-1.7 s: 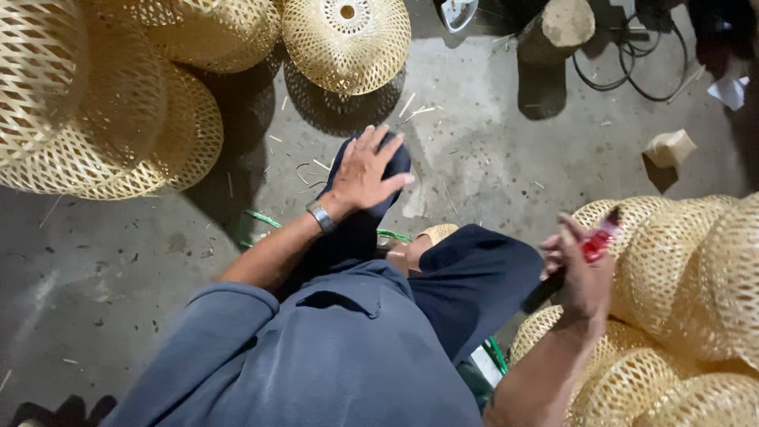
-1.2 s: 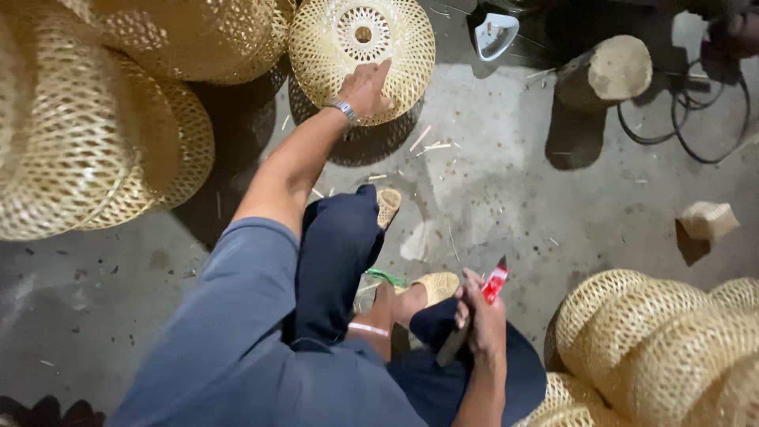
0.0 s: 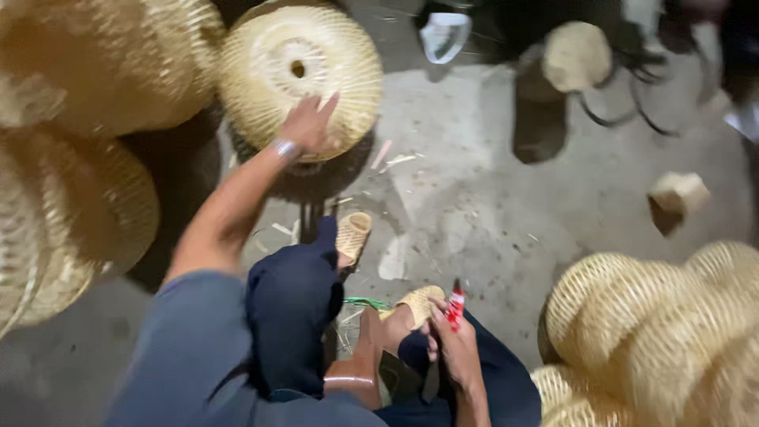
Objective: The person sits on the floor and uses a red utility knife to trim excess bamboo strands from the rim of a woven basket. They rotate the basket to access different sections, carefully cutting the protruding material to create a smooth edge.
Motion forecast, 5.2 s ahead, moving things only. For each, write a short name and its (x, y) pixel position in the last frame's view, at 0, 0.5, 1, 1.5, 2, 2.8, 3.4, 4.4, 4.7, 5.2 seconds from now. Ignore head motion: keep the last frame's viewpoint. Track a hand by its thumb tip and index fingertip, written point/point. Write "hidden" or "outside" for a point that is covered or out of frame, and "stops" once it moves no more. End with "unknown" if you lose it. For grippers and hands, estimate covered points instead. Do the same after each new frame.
red-wrapped utility knife: (452, 318) (389, 267) (548, 93) (638, 150) (589, 384) (624, 327) (585, 329) (571, 380) (567, 426) (578, 405)
round woven bamboo basket: hidden (699, 335) (699, 335) (633, 198) (594, 378) (522, 377) outside outside hidden outside
round woven bamboo basket: (300, 81) outside stops
left hand: (337, 142)/(334, 90) (236, 386)/(192, 348) (164, 368)/(119, 366) (167, 353)/(126, 351) (267, 359)/(261, 264) (328, 252)/(364, 173) (297, 219)/(317, 131) (514, 270)/(510, 267) (511, 278)/(526, 268) (501, 259)/(444, 244)
right hand: (436, 312)/(429, 300) (368, 274)/(362, 257) (541, 106)/(554, 84) (581, 170)/(635, 153) (532, 397)/(593, 349) (601, 317)/(600, 300) (560, 321)/(561, 291) (535, 361)/(562, 321) (517, 386)/(563, 382) (513, 372)/(565, 371)

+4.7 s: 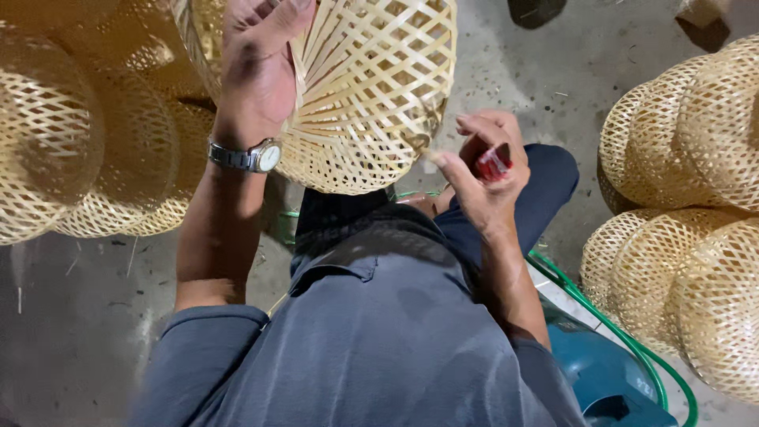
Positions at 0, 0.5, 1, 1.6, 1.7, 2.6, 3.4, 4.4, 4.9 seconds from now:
red-wrapped utility knife: (491, 163) (490, 141) (485, 153) (475, 150) (480, 142) (447, 178) (463, 168) (456, 198) (433, 213)
round woven bamboo basket: (344, 85) (362, 86) (360, 82) (340, 72) (348, 74) (364, 93) (349, 91) (314, 114) (312, 115)
left hand: (303, 8)/outside (307, 13)/(283, 38) outside outside outside unknown
right hand: (439, 155)/(464, 126) (428, 145)/(462, 118) (426, 153)/(467, 112) (430, 143)/(436, 125) (431, 129)/(441, 112) (435, 125)/(441, 111) (412, 149)/(447, 80) (416, 171)/(444, 94) (407, 168)/(432, 101)

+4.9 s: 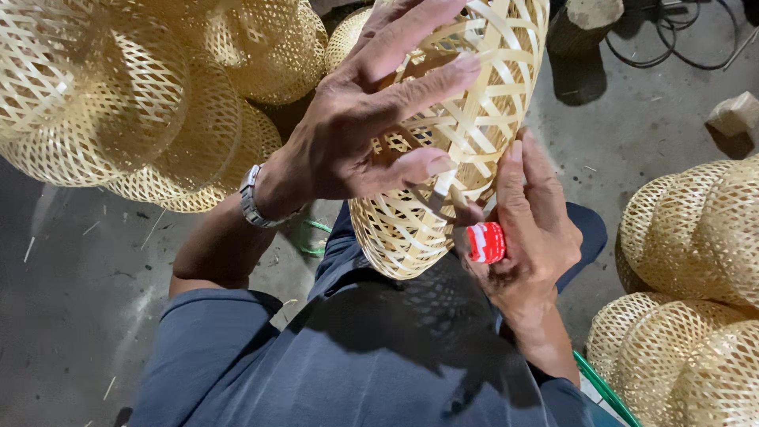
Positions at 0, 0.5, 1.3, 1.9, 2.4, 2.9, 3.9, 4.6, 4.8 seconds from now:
red-wrapped utility knife: (485, 242) (509, 243) (476, 250) (546, 222) (536, 247) (548, 238) (536, 233) (518, 231) (539, 223)
left hand: (439, 159)/(464, 74) (409, 180)/(468, 62) (402, 192)/(463, 65) (427, 191)/(464, 76) (443, 186)/(471, 117) (438, 179)/(450, 131) (439, 178)/(434, 150) (428, 174)/(423, 170) (430, 173)/(427, 155)
right hand: (466, 198)/(511, 145) (475, 206)/(514, 142) (475, 181)/(498, 152) (481, 192)/(519, 154) (480, 194)/(511, 173) (477, 196)/(499, 181) (468, 199)/(488, 169) (455, 207)/(482, 172) (470, 205)/(490, 167)

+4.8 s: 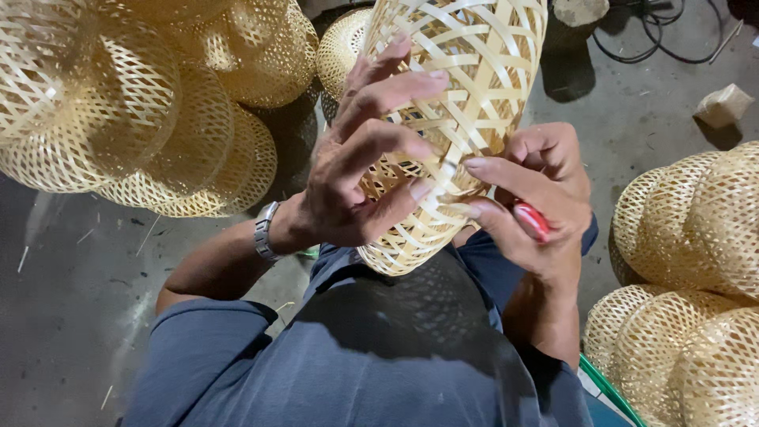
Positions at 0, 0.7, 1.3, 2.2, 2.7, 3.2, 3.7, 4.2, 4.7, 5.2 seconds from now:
red-wrapped utility knife: (531, 221) (544, 216) (557, 216) (538, 182) (508, 209) (504, 193) (504, 191) (516, 187) (479, 226) (440, 243)
round woven bamboo basket: (448, 128) (450, 121) (449, 114) (461, 65) (454, 49) (455, 49) (448, 53) (411, 93) (397, 120) (349, 108)
left hand: (424, 174)/(420, 156) (424, 170)/(429, 161) (355, 88)/(379, 114) outside outside outside outside outside (295, 27)/(342, 23) (333, 42)/(335, 31)
right hand: (464, 205)/(482, 167) (467, 203)/(490, 169) (480, 204)/(507, 166) (505, 160)/(532, 129) (456, 197)/(483, 142) (457, 187)/(489, 111) (455, 195)/(480, 115) (471, 152)/(490, 129) (457, 174)/(461, 158) (421, 194)/(431, 171)

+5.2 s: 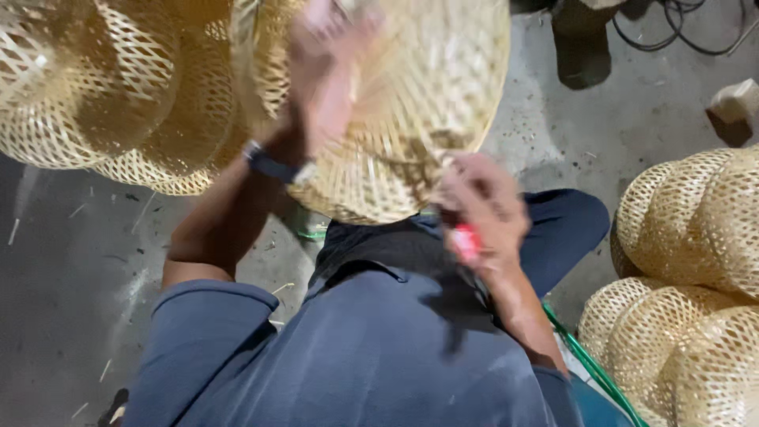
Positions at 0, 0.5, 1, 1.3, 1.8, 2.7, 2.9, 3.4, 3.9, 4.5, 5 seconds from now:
red-wrapped utility knife: (466, 243) (534, 198) (535, 195) (529, 206) (546, 275) (495, 290) (493, 291) (539, 280) (499, 283) (551, 278) (508, 275)
round woven bamboo basket: (379, 101) (453, 132) (451, 120) (446, 127) (461, 136) (458, 141) (460, 140) stops
left hand: (367, 32)/(367, 21) (375, 26)/(391, 29) (361, 11)/(380, 36) (406, 72)/(398, 5) (438, 205)/(504, 154) (434, 189)/(493, 171) (437, 190)/(498, 170) (433, 193)/(494, 164) (441, 188)/(493, 155) (453, 208)/(502, 166) (449, 194)/(493, 156)
right hand: (448, 192)/(461, 169) (501, 219)/(539, 137) (502, 211)/(533, 136) (492, 217)/(526, 142) (501, 215)/(518, 186) (491, 201)/(520, 169) (489, 200)/(524, 170) (514, 202)/(539, 172) (503, 200)/(525, 164) (505, 202)/(528, 183) (491, 197)/(496, 192)

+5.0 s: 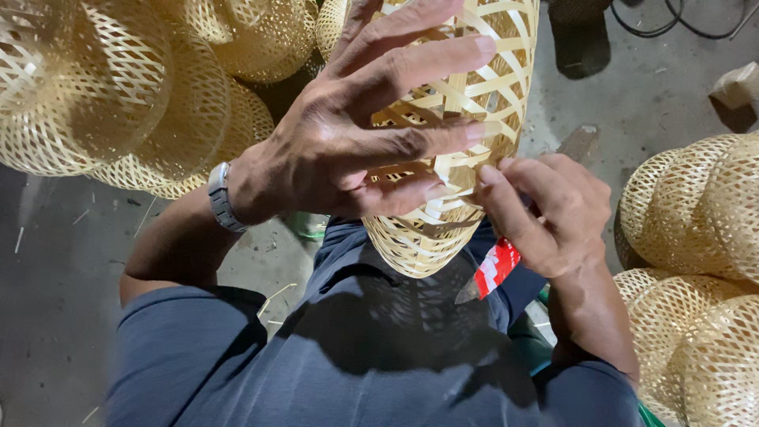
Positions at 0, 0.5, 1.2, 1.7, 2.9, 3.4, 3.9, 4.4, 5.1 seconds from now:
red-wrapped utility knife: (498, 264) (513, 265) (504, 263) (488, 276) (520, 251) (498, 274) (474, 270) (591, 234) (552, 228)
left hand: (434, 183)/(475, 142) (432, 183)/(490, 142) (413, 199)/(478, 116) (427, 199)/(483, 123) (416, 200)/(482, 124) (440, 198)/(480, 134) (424, 199)/(482, 128) (421, 178)/(475, 130) (411, 159)/(450, 122)
right hand: (480, 184)/(483, 179) (478, 195)/(492, 183) (493, 192)/(497, 183) (494, 186)/(504, 172) (495, 173)/(501, 168) (487, 188)/(505, 167) (484, 188)/(495, 165) (504, 174)/(521, 148) (486, 176)/(507, 151)

